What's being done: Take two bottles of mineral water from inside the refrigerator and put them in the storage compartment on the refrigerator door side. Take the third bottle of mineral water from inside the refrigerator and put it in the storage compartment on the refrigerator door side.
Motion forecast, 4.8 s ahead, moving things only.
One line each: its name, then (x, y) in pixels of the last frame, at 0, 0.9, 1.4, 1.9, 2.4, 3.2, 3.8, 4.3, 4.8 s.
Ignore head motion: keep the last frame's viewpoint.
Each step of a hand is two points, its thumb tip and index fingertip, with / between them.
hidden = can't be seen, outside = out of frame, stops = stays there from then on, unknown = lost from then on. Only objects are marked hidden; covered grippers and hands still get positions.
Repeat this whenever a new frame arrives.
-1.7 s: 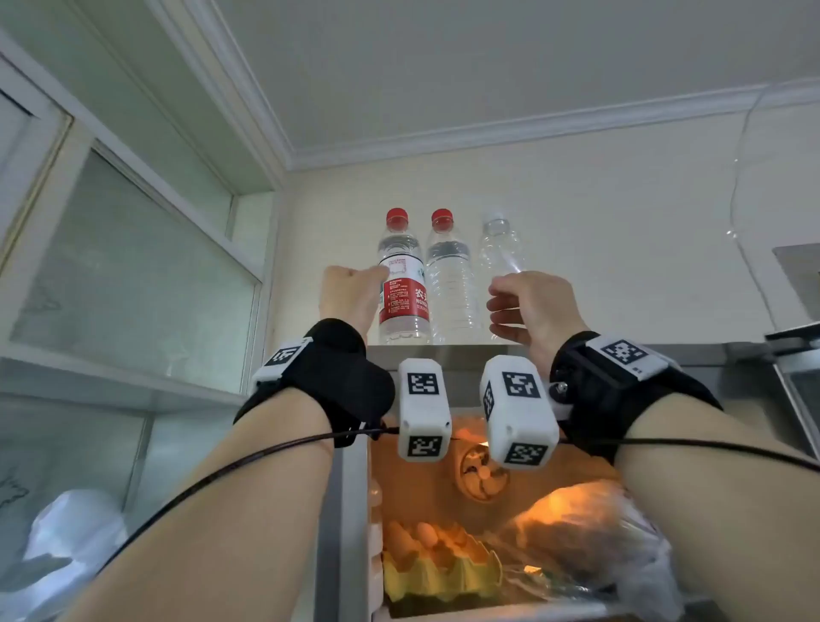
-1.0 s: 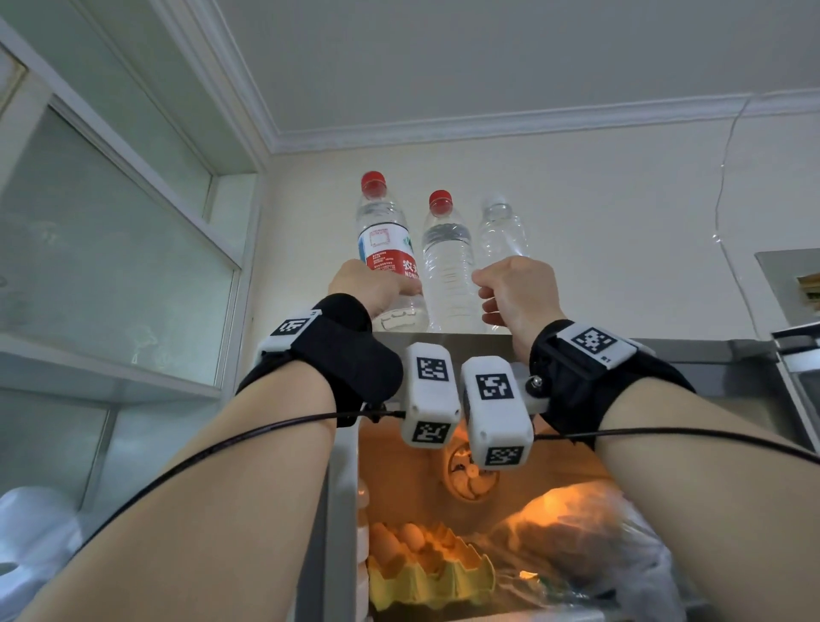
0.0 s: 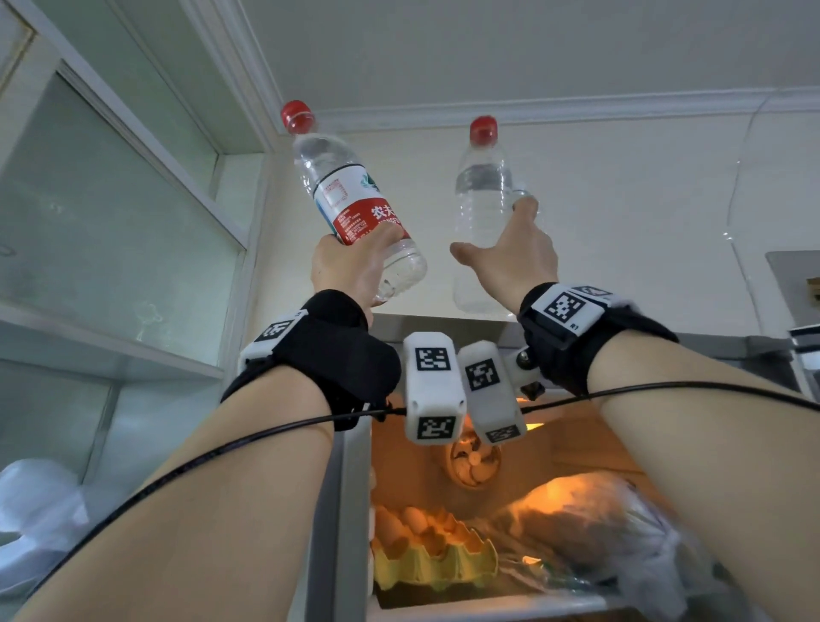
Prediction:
red-capped water bottle with red and white label: (355, 205) (628, 275) outside outside outside outside hidden hidden hidden
red-capped water bottle without label: (483, 215) outside outside hidden hidden hidden hidden hidden hidden
clear bottle with white cap: hidden hidden hidden hidden hidden hidden outside outside (537, 289)
left hand: (404, 229)/(378, 233) (703, 306)/(664, 311) outside outside unknown
right hand: (459, 242)/(511, 209) outside outside unknown

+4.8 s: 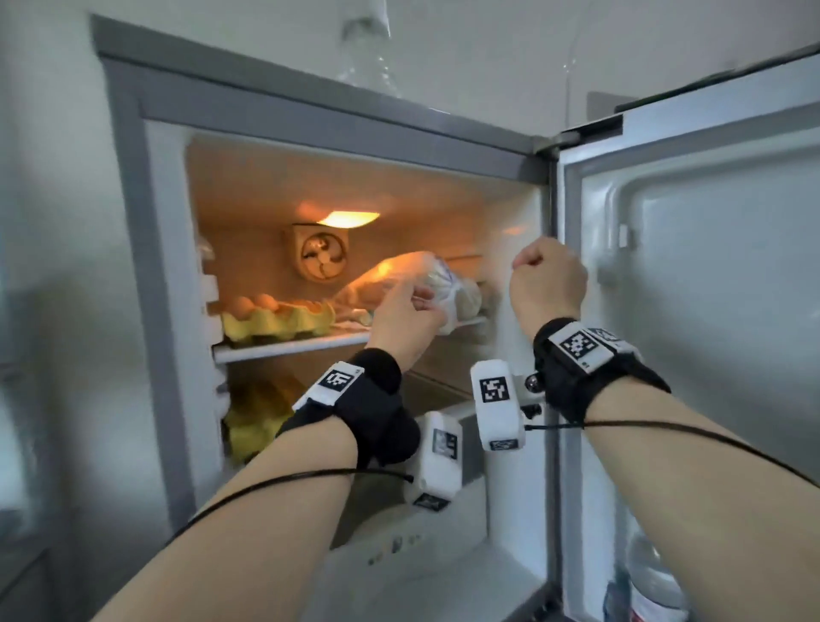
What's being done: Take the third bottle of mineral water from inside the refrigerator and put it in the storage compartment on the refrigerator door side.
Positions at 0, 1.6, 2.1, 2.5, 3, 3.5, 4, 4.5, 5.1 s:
clear bottle with white cap: (365, 45) outside outside (591, 99) (721, 249) (811, 356) outside outside outside
left hand: (444, 312)/(436, 298) (367, 33)/(368, 46) (474, 35)/(479, 38) (572, 161)/(563, 164) (712, 279)/(697, 296) (801, 381)/(778, 389) outside outside outside
right hand: (539, 267)/(515, 265) (392, 28)/(395, 48) (506, 14)/(502, 27) (598, 148)/(596, 146) (733, 303)/(743, 284) outside outside outside outside

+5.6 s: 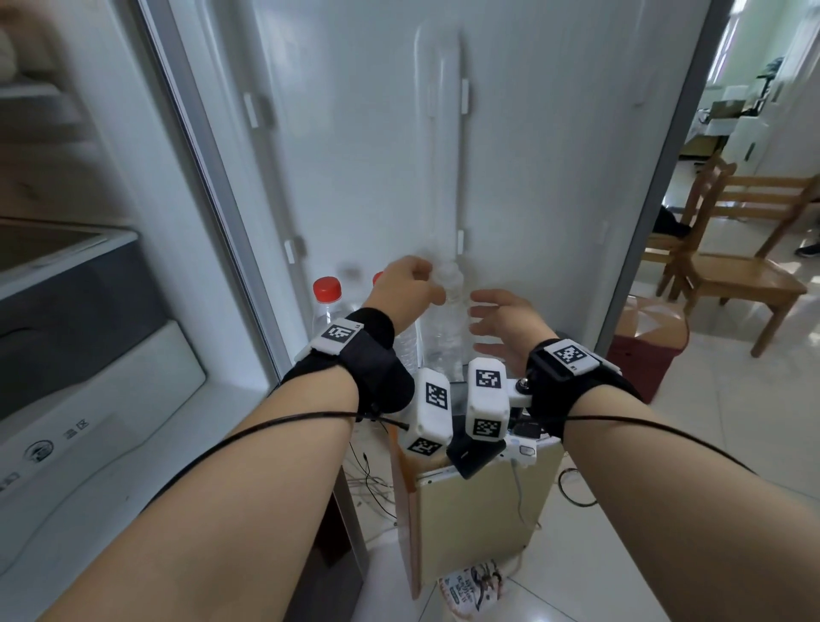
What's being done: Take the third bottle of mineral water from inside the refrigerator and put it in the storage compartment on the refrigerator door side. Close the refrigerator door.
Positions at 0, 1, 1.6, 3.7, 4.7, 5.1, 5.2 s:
refrigerator door: (448, 115) (448, 115) (448, 115) (523, 144) (182, 154) outside outside
left hand: (442, 299)/(433, 269) (301, 198)/(292, 177) (236, 369)/(210, 342) outside unknown
right hand: (476, 332)/(466, 297) (457, 204)/(453, 186) (592, 207)/(609, 195) (769, 144)/outside unknown

